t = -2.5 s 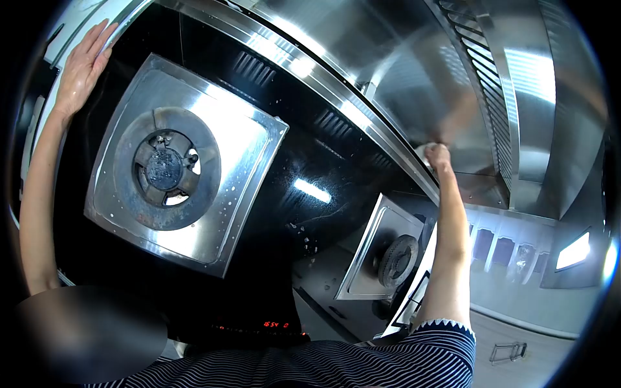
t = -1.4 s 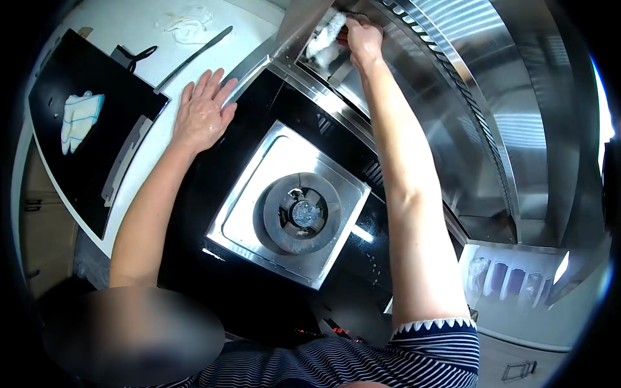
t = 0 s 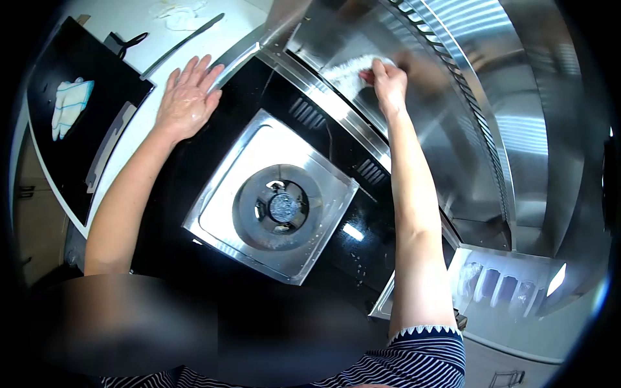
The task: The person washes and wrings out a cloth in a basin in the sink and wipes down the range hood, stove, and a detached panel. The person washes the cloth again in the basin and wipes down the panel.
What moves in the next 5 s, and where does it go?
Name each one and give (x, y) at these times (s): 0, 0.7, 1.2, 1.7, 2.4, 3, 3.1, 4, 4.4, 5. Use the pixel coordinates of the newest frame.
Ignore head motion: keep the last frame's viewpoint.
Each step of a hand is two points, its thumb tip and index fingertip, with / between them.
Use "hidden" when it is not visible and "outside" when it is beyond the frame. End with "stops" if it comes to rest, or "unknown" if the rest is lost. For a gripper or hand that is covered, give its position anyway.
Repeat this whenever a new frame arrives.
white cleaning cloth: (353, 74) (305, 42) (268, 24) (255, 66) (426, 204) (353, 157) (348, 161) (316, 103) (329, 108) (318, 106)
right hand: (372, 60)/(367, 70) (301, 39)/(304, 50) outside/(287, 9) (283, 70)/(283, 72) (446, 203)/(442, 202) (389, 154)/(390, 148) (361, 129)/(366, 119) (324, 78)/(326, 63) (346, 97)/(346, 95) (314, 69)/(315, 67)

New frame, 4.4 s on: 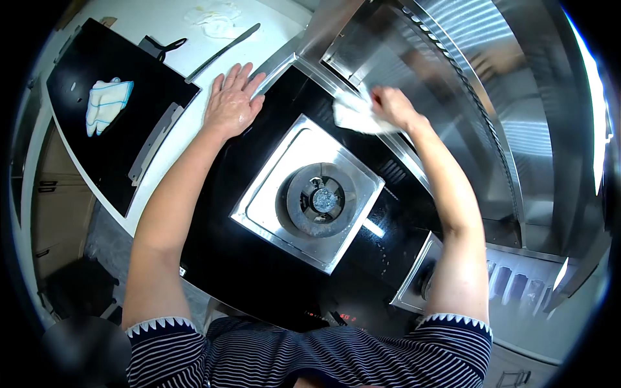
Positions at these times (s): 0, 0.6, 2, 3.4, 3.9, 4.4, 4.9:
white cleaning cloth: (359, 113) (350, 112) (426, 174) (276, 51) (327, 115) (362, 144) (342, 285)
right hand: (374, 104)/(374, 102) (346, 79)/(346, 77) (398, 173)/(408, 175) (268, 48)/(274, 53) (386, 130)/(387, 122) (372, 156)/(372, 136) (330, 304)/(334, 285)

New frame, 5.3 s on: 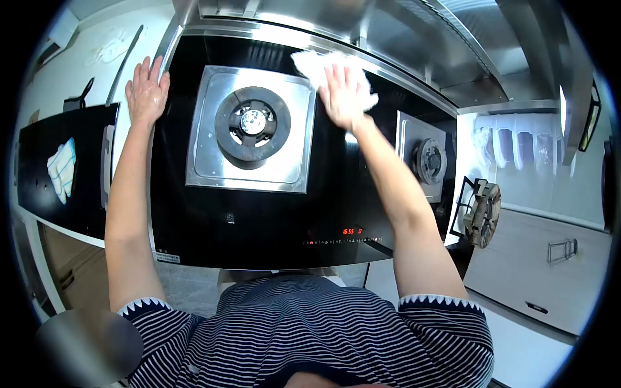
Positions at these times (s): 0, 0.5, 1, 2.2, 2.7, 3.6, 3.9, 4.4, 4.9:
white cleaning cloth: (332, 74) (382, 86) (359, 89) (375, 42) (430, 76) (418, 39) (457, 77) (362, 22) (259, 6)
right hand: (323, 92)/(330, 71) (375, 93)/(385, 79) (356, 98)/(358, 82) (373, 45)/(373, 45) (430, 78)/(431, 79) (442, 29)/(439, 24) (469, 68)/(469, 67) (363, 25)/(362, 21) (267, 12)/(263, 10)

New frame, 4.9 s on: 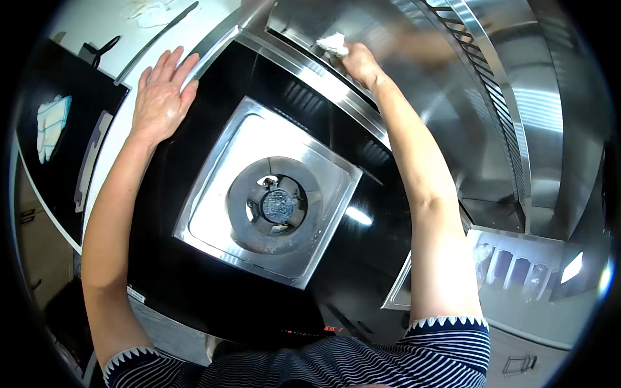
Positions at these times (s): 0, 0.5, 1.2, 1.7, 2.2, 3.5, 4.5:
white cleaning cloth: (334, 47) (354, 19) outside (426, 88) (338, 58) (401, 111) (389, 159)
right hand: (340, 58)/(335, 52) (369, 2)/outside outside (439, 76)/(437, 68) (349, 67)/(339, 57) (402, 117)/(394, 111) (380, 149)/(374, 134)

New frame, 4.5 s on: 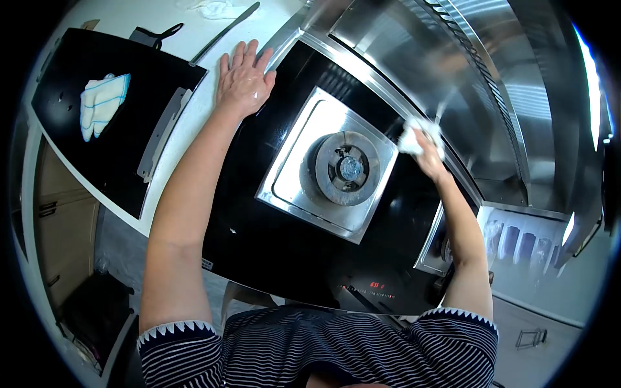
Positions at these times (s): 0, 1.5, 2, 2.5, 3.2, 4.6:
white cleaning cloth: (418, 139) (307, 230) (297, 205) (336, 88) (294, 121) (427, 223)
left hand: (268, 71)/(266, 48) (270, 75)/(268, 52) (284, 220)/(283, 189) (339, 109)/(347, 89) (291, 148)/(303, 127) (423, 241)/(430, 226)
right hand: (411, 131)/(406, 120) (289, 251)/(287, 217) (349, 244)/(363, 223) (372, 219)/(387, 201) (372, 218)/(387, 201) (436, 290)/(446, 282)

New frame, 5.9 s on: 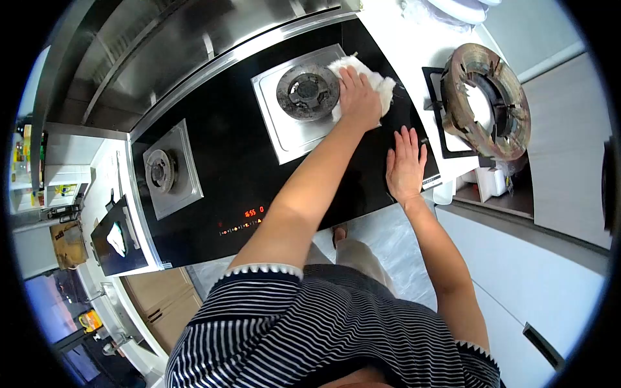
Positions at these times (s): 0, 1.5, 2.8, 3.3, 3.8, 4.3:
white cleaning cloth: (365, 85) (239, 140) (159, 222) (160, 223) (187, 208) (141, 247)
left hand: (375, 93)/(359, 73) (249, 155)/(244, 135) (164, 228)/(155, 219) (167, 231)/(157, 221) (182, 210)/(183, 202) (131, 250)/(133, 238)
right hand: (393, 152)/(399, 134) (388, 150)/(394, 131) (282, 234)/(284, 215) (295, 232)/(300, 213) (260, 183)/(262, 170) (153, 210)/(158, 205)

